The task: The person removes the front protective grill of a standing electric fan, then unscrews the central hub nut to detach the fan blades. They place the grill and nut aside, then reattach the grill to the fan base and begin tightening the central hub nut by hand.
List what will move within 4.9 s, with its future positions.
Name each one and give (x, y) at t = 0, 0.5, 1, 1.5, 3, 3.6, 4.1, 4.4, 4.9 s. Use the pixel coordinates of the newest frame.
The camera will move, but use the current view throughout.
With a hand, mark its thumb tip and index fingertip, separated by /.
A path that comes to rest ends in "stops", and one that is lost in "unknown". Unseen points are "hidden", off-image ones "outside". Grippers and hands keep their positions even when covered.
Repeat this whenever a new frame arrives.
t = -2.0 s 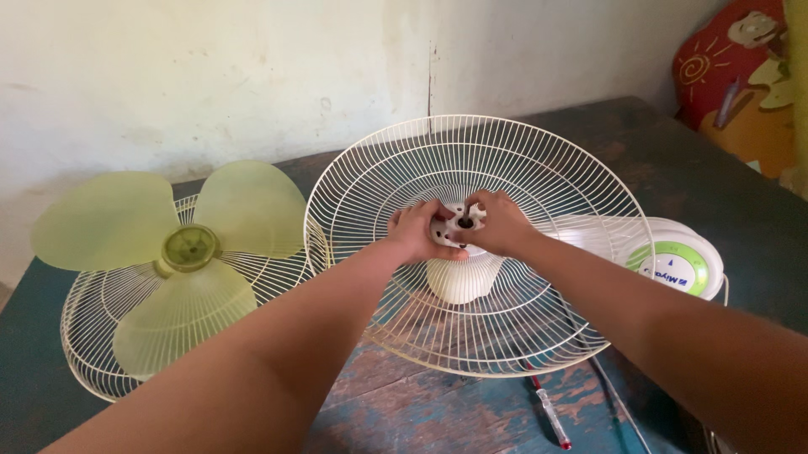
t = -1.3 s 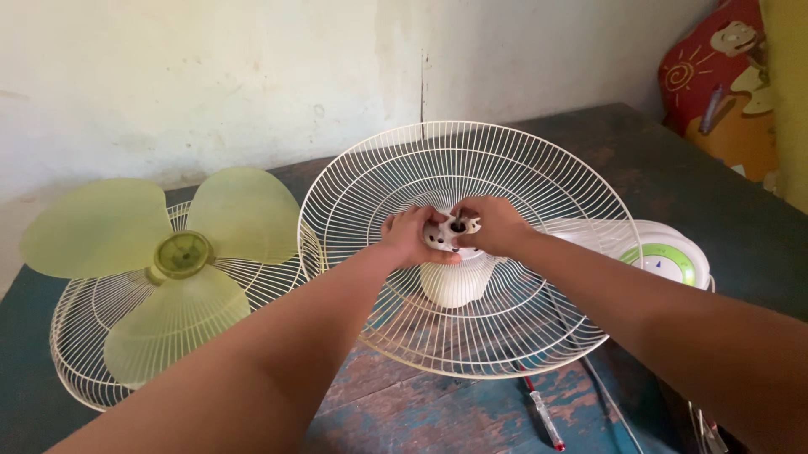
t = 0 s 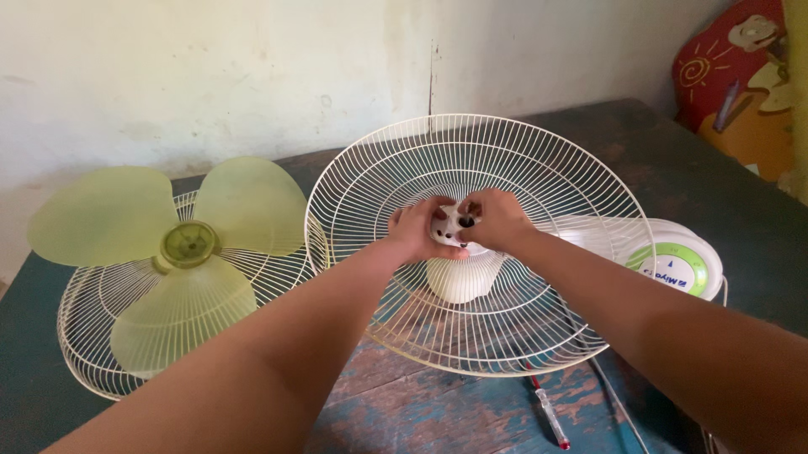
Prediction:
left hand: (465, 262)/(449, 210) (465, 263)/(445, 218) (465, 263)/(450, 214) (465, 264)/(443, 227) (465, 262)/(445, 219) (464, 263)/(446, 234) (466, 264)/(449, 213) (466, 263)/(447, 217) (464, 263)/(452, 206)

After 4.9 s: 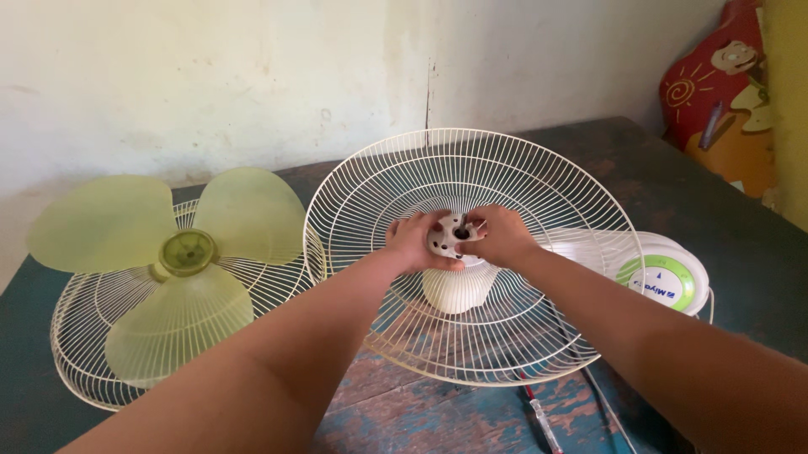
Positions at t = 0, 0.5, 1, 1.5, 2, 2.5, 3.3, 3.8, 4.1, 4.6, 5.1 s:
left hand: (460, 274)/(448, 218) (461, 274)/(447, 223) (463, 274)/(449, 223) (463, 274)/(446, 224) (462, 275)/(444, 228) (460, 275)/(441, 239) (462, 274)/(442, 228) (462, 274)/(440, 234) (463, 276)/(448, 221) (463, 274)/(441, 227) (462, 276)/(442, 231)

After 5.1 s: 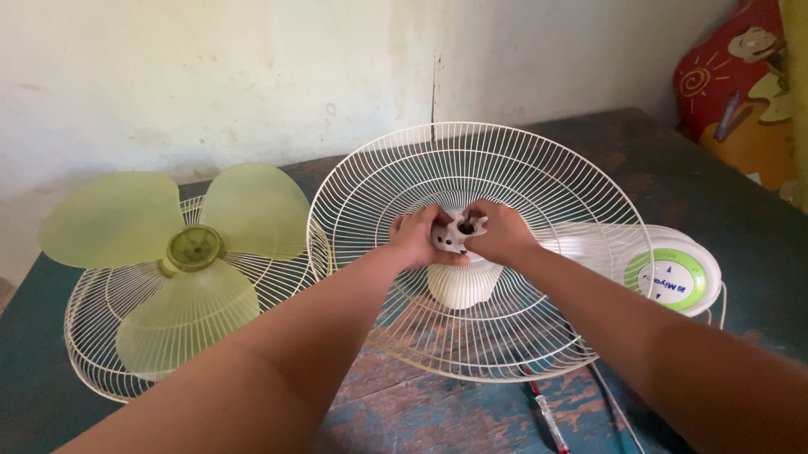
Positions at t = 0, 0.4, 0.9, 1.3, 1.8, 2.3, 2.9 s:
right hand: (466, 244)/(467, 217) (458, 247)/(473, 217) (458, 248)/(469, 212) (465, 243)/(462, 216) (454, 248)/(487, 217) (468, 248)/(477, 214) (457, 244)/(475, 214)

